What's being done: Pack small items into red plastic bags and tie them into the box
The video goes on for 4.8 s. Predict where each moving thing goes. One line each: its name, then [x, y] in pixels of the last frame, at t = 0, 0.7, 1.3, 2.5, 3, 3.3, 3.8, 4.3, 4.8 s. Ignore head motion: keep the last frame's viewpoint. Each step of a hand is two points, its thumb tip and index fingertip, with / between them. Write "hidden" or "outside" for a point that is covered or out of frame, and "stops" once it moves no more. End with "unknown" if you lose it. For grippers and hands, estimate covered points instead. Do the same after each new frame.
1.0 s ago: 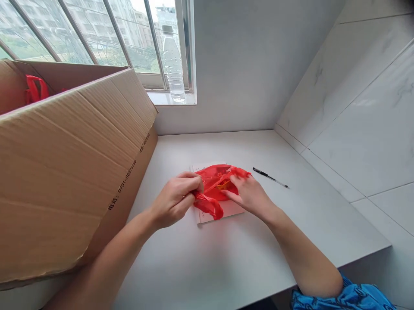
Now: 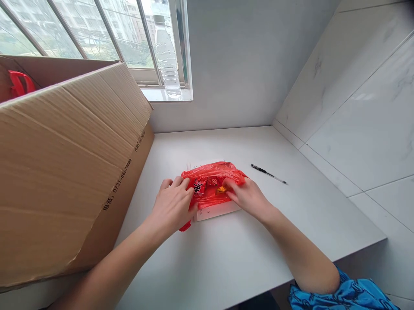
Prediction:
red plastic bag: [212, 184] [216, 183] [216, 188] [214, 183] [216, 180] stops
yellow snack packet: [222, 189] [220, 177] [213, 183] [213, 192] stops
dark red candy packet with green print: hidden hidden hidden [217, 173] [219, 174] [222, 173] [216, 172] [208, 185] [208, 184]
left hand: [194, 201]/[186, 208] [212, 191]/[206, 186] [207, 186]/[209, 179] [201, 193]/[198, 175] [198, 192]/[202, 165] [198, 190]/[201, 164] [207, 189]/[203, 175] [206, 190]/[202, 183] [204, 194]/[201, 180]
right hand: [231, 190]/[225, 189] [222, 180]/[213, 175] [218, 189]/[215, 188] [224, 186]/[218, 177] [218, 183]/[217, 168] [220, 180]/[219, 172] [220, 181]/[216, 185] [210, 195]/[207, 181] [215, 181]/[214, 175]

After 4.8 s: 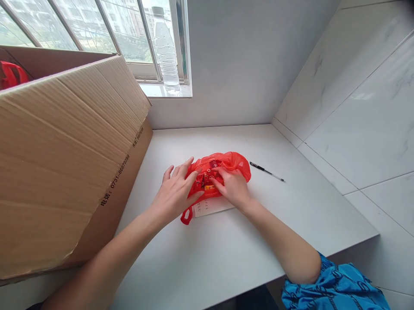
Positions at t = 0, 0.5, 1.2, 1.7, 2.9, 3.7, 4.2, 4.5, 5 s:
red plastic bag: [215, 175] [214, 178] [213, 178] [205, 178] [217, 168] [210, 193] [209, 197] [199, 192] [195, 193]
left hand: [201, 191]/[199, 177] [203, 184]/[194, 183] [193, 183]/[195, 168] [189, 233]/[191, 225] [122, 116]/[106, 97] [205, 159]/[187, 124] [199, 155]/[206, 144] [187, 143]/[207, 145] [189, 148]/[187, 144]
right hand: [213, 178]/[212, 172] [218, 170]/[217, 167] [223, 175]/[219, 168] [233, 172]/[224, 174] [306, 103]/[270, 121] [218, 126]/[201, 136] [206, 171]/[204, 159] [209, 153]/[211, 155] [209, 158]/[217, 160]

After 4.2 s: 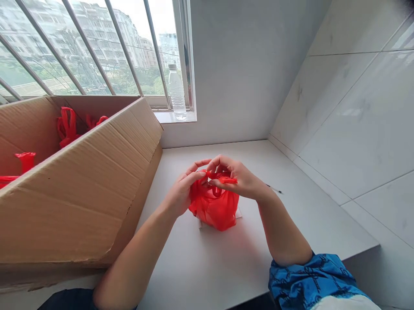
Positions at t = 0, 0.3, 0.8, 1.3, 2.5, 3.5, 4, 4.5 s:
red plastic bag: [215, 204] [207, 200] [204, 200] [203, 200] [200, 205] [207, 295] [208, 206] [203, 203]
left hand: [206, 172]/[211, 162] [197, 163]/[212, 163] [200, 167]/[198, 164] [180, 168]/[173, 165] [201, 199]/[205, 195] [220, 269]/[215, 271] [210, 211]/[200, 203] [204, 203]/[205, 191]
right hand: [212, 183]/[210, 174] [214, 170]/[215, 171] [213, 174]/[220, 175] [254, 211]/[256, 220] [201, 207]/[201, 187] [219, 262]/[221, 257] [217, 210]/[212, 195] [203, 204]/[203, 184]

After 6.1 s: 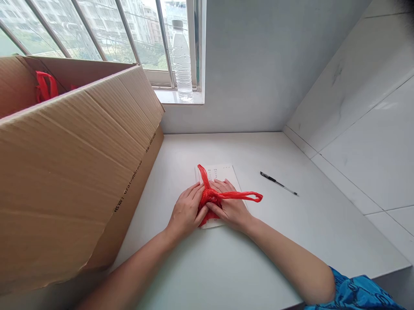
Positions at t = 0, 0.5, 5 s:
left hand: [205, 203]/[208, 189] [205, 203]/[209, 189] [54, 291]/[72, 292]
right hand: [208, 203]/[205, 184] [208, 203]/[204, 184] [286, 233]/[277, 230]

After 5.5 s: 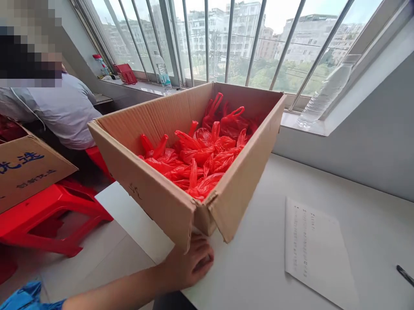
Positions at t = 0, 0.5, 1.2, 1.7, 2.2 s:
left hand: [210, 264]/[209, 263] [164, 270]/[173, 271] [149, 229]/[162, 231] [26, 292]/[56, 293] unknown

